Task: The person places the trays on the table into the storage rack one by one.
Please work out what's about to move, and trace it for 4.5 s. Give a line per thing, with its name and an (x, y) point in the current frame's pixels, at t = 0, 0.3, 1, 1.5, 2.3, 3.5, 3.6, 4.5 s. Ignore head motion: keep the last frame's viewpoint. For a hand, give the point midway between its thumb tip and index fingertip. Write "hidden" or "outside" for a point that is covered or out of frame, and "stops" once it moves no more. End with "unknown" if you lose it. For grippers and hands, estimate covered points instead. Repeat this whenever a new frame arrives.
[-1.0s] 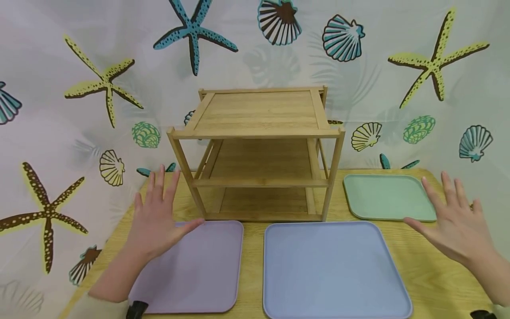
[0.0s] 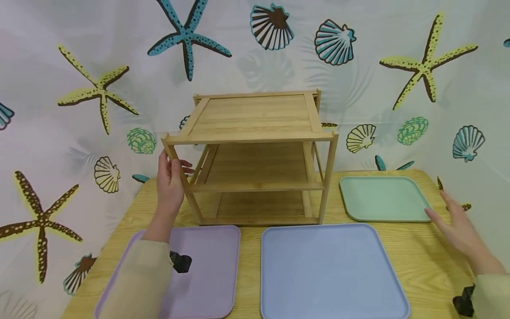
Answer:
mint green tray: (385, 198) (385, 198) (371, 201) (380, 201) (414, 166) (353, 110) (345, 110) (303, 108)
right hand: (403, 194) (397, 198) (383, 203) (392, 200) (424, 180) (374, 119) (366, 118) (324, 112)

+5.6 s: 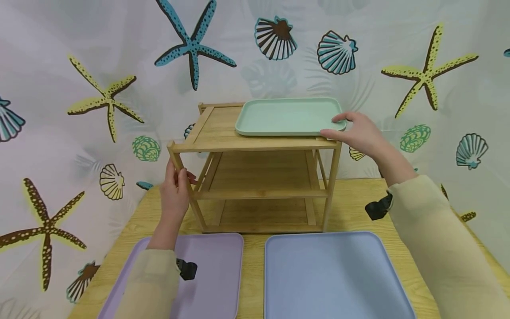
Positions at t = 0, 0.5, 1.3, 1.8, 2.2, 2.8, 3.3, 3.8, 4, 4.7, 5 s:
mint green tray: (291, 117) (266, 118) (259, 118) stops
blue tray: (332, 277) (332, 277) (332, 277) (332, 277) (332, 277) (333, 278) (334, 277) (335, 276) (334, 275) (314, 258) (302, 251)
right hand: (306, 131) (287, 135) (322, 133) (361, 212) (380, 248) (362, 261) (363, 258) (361, 253) (363, 253) (356, 239) (344, 230)

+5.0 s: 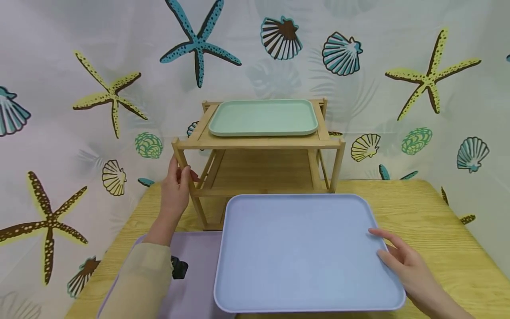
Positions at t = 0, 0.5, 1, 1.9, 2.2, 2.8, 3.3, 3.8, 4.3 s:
blue tray: (305, 250) (279, 245) (266, 231) (263, 203) (263, 197) (264, 191) (265, 185) (263, 181) (263, 173)
right hand: (346, 230) (324, 223) (310, 215) (303, 196) (302, 191) (300, 202) (300, 206) (299, 201) (294, 194)

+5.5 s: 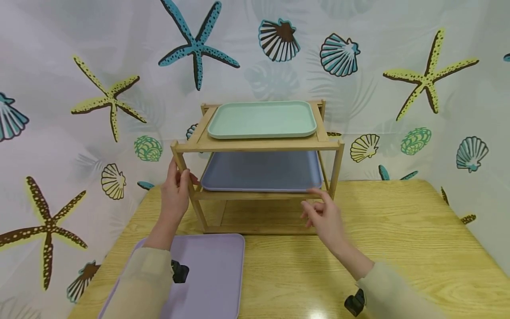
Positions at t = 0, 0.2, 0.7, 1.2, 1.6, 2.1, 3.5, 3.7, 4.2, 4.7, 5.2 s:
purple tray: (182, 279) (182, 279) (182, 279) (182, 279) (182, 280) (186, 280) (230, 267) (241, 264) (265, 261) (266, 254) (264, 240)
right hand: (284, 193) (267, 217) (234, 254) (225, 264) (227, 265) (226, 262) (271, 248) (280, 246) (302, 246) (301, 242) (294, 233)

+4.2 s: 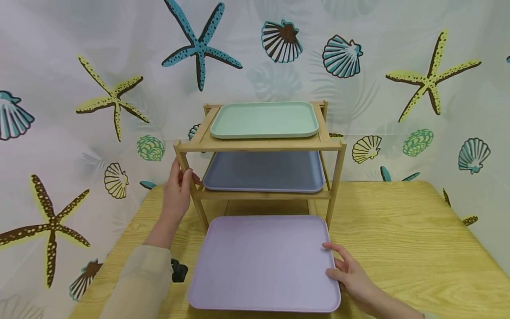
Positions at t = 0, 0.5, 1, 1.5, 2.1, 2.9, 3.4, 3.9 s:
purple tray: (266, 261) (267, 254) (265, 240) (263, 229) (263, 229) (263, 214) (264, 208) (264, 207)
right hand: (303, 246) (302, 242) (295, 233) (291, 226) (284, 252) (291, 235) (290, 223) (289, 218)

